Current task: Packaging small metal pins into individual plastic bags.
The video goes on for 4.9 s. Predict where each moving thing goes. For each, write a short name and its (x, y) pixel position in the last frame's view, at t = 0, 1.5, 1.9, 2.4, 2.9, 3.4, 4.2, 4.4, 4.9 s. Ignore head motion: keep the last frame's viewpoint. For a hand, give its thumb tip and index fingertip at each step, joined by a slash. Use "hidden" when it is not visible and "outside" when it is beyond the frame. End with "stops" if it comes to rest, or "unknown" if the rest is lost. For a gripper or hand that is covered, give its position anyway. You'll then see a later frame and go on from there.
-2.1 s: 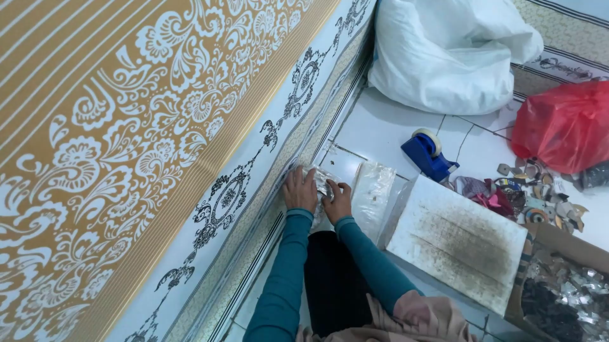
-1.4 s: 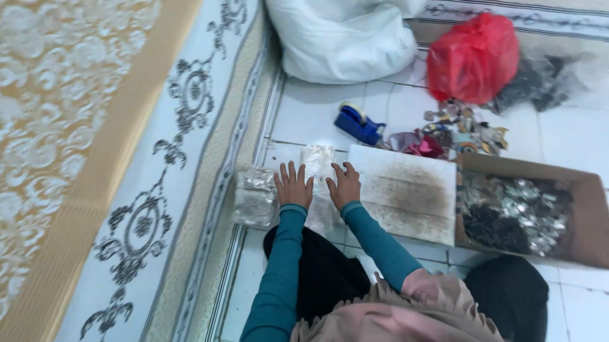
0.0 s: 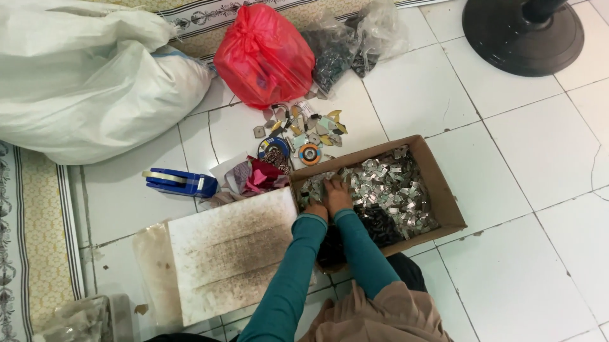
flat silver metal piece: hidden hidden hidden hidden hidden (265, 239) (236, 255) stops
left hand: (320, 210)/(317, 207) (325, 212)/(325, 206) (325, 215)/(323, 208) (326, 215)/(325, 208) (331, 220)/(337, 213) (264, 236)/(261, 230) (322, 213)/(321, 191) (321, 210)/(319, 192) (319, 207)/(323, 187)
right hand: (325, 197)/(325, 179) (339, 189)/(336, 178) (321, 189)/(322, 176) (326, 195)/(325, 184) (347, 190)/(348, 176) (271, 244)/(270, 228) (333, 181)/(327, 174) (333, 183)/(328, 175) (335, 193)/(332, 189)

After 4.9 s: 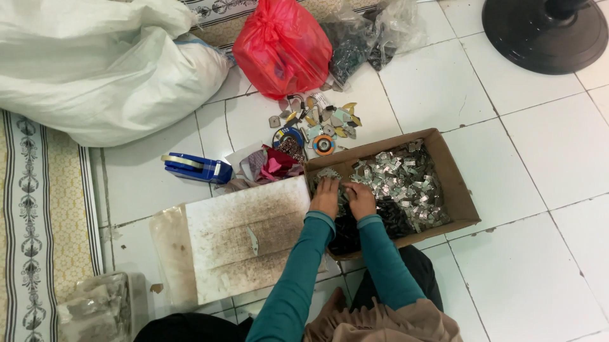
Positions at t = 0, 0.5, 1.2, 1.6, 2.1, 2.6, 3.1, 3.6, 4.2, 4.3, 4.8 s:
flat silver metal piece: hidden (293, 221) (260, 236) stops
flat silver metal piece: hidden hidden hidden hidden hidden (280, 228) (276, 231) (268, 238) stops
left hand: (331, 199)/(336, 180) (290, 232)/(286, 229) (298, 215)/(299, 209) (332, 213)/(331, 204) (336, 208)/(339, 191) (277, 243)/(275, 228) (269, 245)/(270, 231) (326, 205)/(329, 201) (325, 206)/(326, 205) (326, 205)/(326, 204) (296, 214)/(302, 206)
right hand: (347, 187)/(344, 183) (295, 212)/(290, 214) (322, 188)/(319, 184) (342, 201)/(346, 192) (345, 198)/(345, 193) (281, 231)/(280, 224) (277, 230)/(278, 222) (341, 202)/(339, 195) (339, 207)/(344, 204) (344, 203)/(348, 203) (316, 216)/(321, 213)

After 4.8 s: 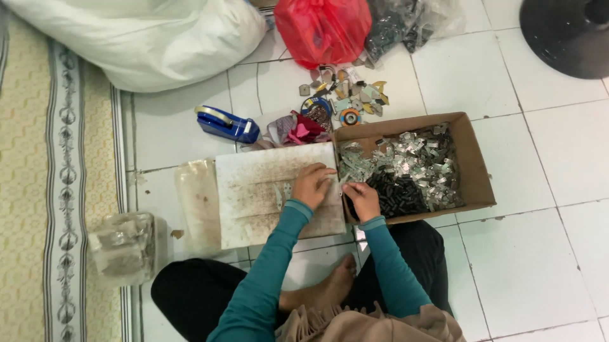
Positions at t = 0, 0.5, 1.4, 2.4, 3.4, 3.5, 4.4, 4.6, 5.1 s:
flat silver metal piece: (343, 182) (297, 199) stops
flat silver metal piece: hidden hidden hidden hidden hidden hidden (367, 170) (344, 190) (298, 200)
left hand: (327, 178)/(334, 170) (279, 213)/(282, 204) (352, 187)/(351, 186) (355, 168)/(369, 145) (348, 160)/(354, 142) (348, 160)/(354, 142) (363, 171)/(360, 164) (341, 193)/(341, 189) (299, 210)/(292, 203)
right hand: (342, 184)/(346, 183) (300, 202)/(304, 198) (363, 179)/(373, 164) (374, 155)/(377, 151) (367, 165)/(370, 162) (370, 164)/(370, 162) (368, 173)/(368, 169) (347, 190)/(347, 185) (305, 194)/(307, 191)

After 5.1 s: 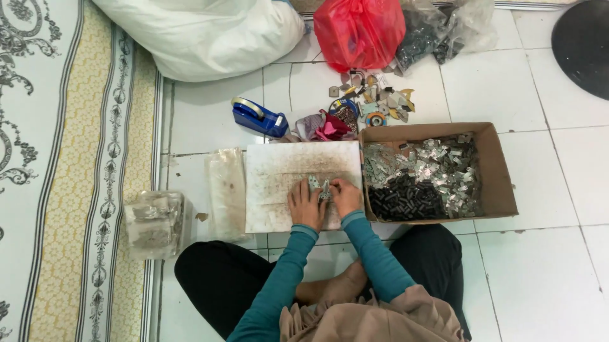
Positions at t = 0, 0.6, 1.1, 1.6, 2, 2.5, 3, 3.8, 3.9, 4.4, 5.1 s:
flat silver metal piece: hidden hidden hidden hidden (390, 169) (325, 204) (305, 210) (308, 214) stops
left hand: (326, 199)/(320, 191) (376, 173)/(377, 173) (371, 172)/(369, 172) (370, 173)/(368, 171) (389, 166)/(388, 166) (321, 209)/(320, 207) (302, 217)/(297, 209) (373, 189)/(372, 187) (371, 189)/(369, 190) (374, 184)/(371, 185) (390, 162)/(386, 153)
right hand: (332, 185)/(333, 183) (387, 171)/(386, 169) (377, 177)/(378, 168) (380, 178)/(379, 170) (392, 170)/(397, 166) (327, 199)/(328, 190) (308, 204)/(305, 196) (397, 167)/(395, 162) (382, 174)/(386, 162) (393, 163)/(394, 160) (399, 151)/(402, 152)

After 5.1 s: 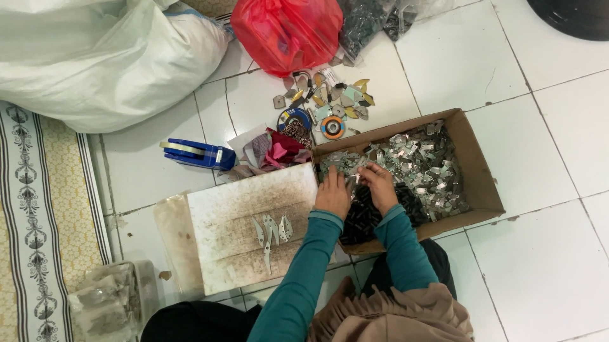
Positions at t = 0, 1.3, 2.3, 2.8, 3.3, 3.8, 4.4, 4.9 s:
flat silver metal piece: (359, 175) (357, 171) (282, 259) (272, 247) (270, 252) stops
left hand: (347, 184)/(341, 174) (351, 182)/(342, 182) (279, 277)/(275, 278) (254, 280)/(249, 270) (330, 220)/(331, 212) (338, 197)/(339, 201) (342, 189)/(339, 171) (347, 177)/(342, 164)
right hand: (356, 168)/(359, 168) (357, 165)/(358, 162) (282, 263)/(284, 255) (266, 255)/(264, 240) (368, 189)/(367, 181) (356, 187)/(362, 181) (350, 187)/(352, 182) (358, 172)/(357, 171)

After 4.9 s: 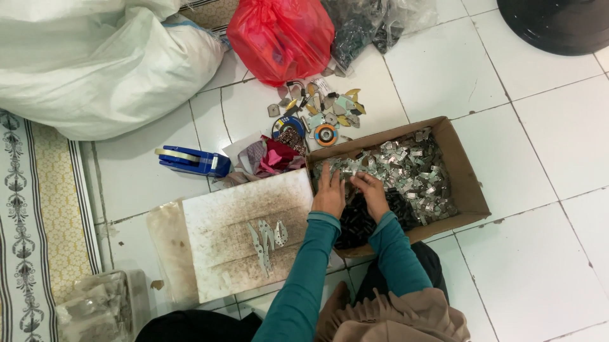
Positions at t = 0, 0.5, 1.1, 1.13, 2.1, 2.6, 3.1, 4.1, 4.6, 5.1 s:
flat silver metal piece: (347, 176) (346, 179) (348, 176) (348, 176) (261, 264) (268, 262) (268, 262) (268, 262) (268, 262) hidden
flat silver metal piece: hidden hidden hidden hidden hidden hidden hidden (343, 190) (318, 229) (275, 278)
left hand: (341, 182)/(336, 170) (336, 181)/(339, 166) (338, 189)/(340, 179) (339, 189)/(340, 179) (263, 290)/(259, 281) (326, 229)/(331, 217) (332, 197)/(332, 200) (343, 192)/(338, 185) (316, 229)/(316, 225) (270, 270)/(268, 264)
right hand: (351, 177)/(351, 177) (343, 182)/(344, 179) (349, 180)/(348, 175) (349, 180)/(348, 176) (260, 260)/(259, 253) (356, 191)/(356, 186) (345, 193)/(348, 185) (343, 196)/(341, 195) (320, 236)/(322, 235) (281, 290)/(283, 289)

